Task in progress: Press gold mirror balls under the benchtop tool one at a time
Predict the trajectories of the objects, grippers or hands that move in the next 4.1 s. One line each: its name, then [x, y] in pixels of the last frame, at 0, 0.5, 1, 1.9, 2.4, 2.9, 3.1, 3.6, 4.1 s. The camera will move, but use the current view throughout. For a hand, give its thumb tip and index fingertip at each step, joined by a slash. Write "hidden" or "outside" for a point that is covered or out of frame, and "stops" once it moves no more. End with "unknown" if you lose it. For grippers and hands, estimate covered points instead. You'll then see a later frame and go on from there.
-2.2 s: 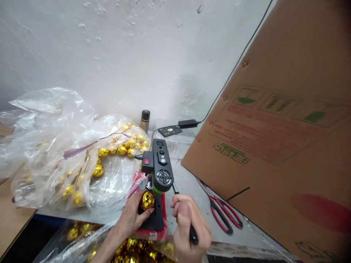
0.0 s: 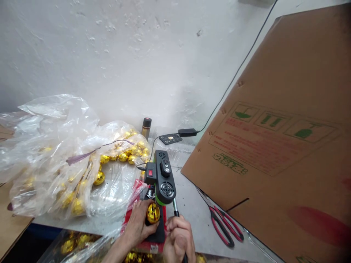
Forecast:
gold mirror ball: [99, 178] [99, 178] [101, 179] [149, 210] [150, 217] [147, 204] [149, 205] [153, 212] [153, 214]
metal press lever with black grip: [180, 232] [187, 228] [184, 226] [191, 225] [189, 228] [191, 226] [191, 225] [191, 228] [182, 231]
left hand: [153, 223]/[154, 204] [153, 226]/[153, 205] [104, 183]/[105, 177] [150, 219]/[148, 200] [149, 226]/[151, 205] [148, 208]/[145, 198] [149, 209]/[146, 197] [153, 223]/[153, 205] [152, 225]/[153, 206]
right hand: [178, 236]/[166, 241] [183, 221]/[174, 234] [179, 223]/[171, 241] [186, 213]/[179, 232] [186, 216]/[178, 235] [186, 215]/[178, 230] [187, 214]/[178, 230] [188, 216]/[178, 234] [180, 233]/[168, 240]

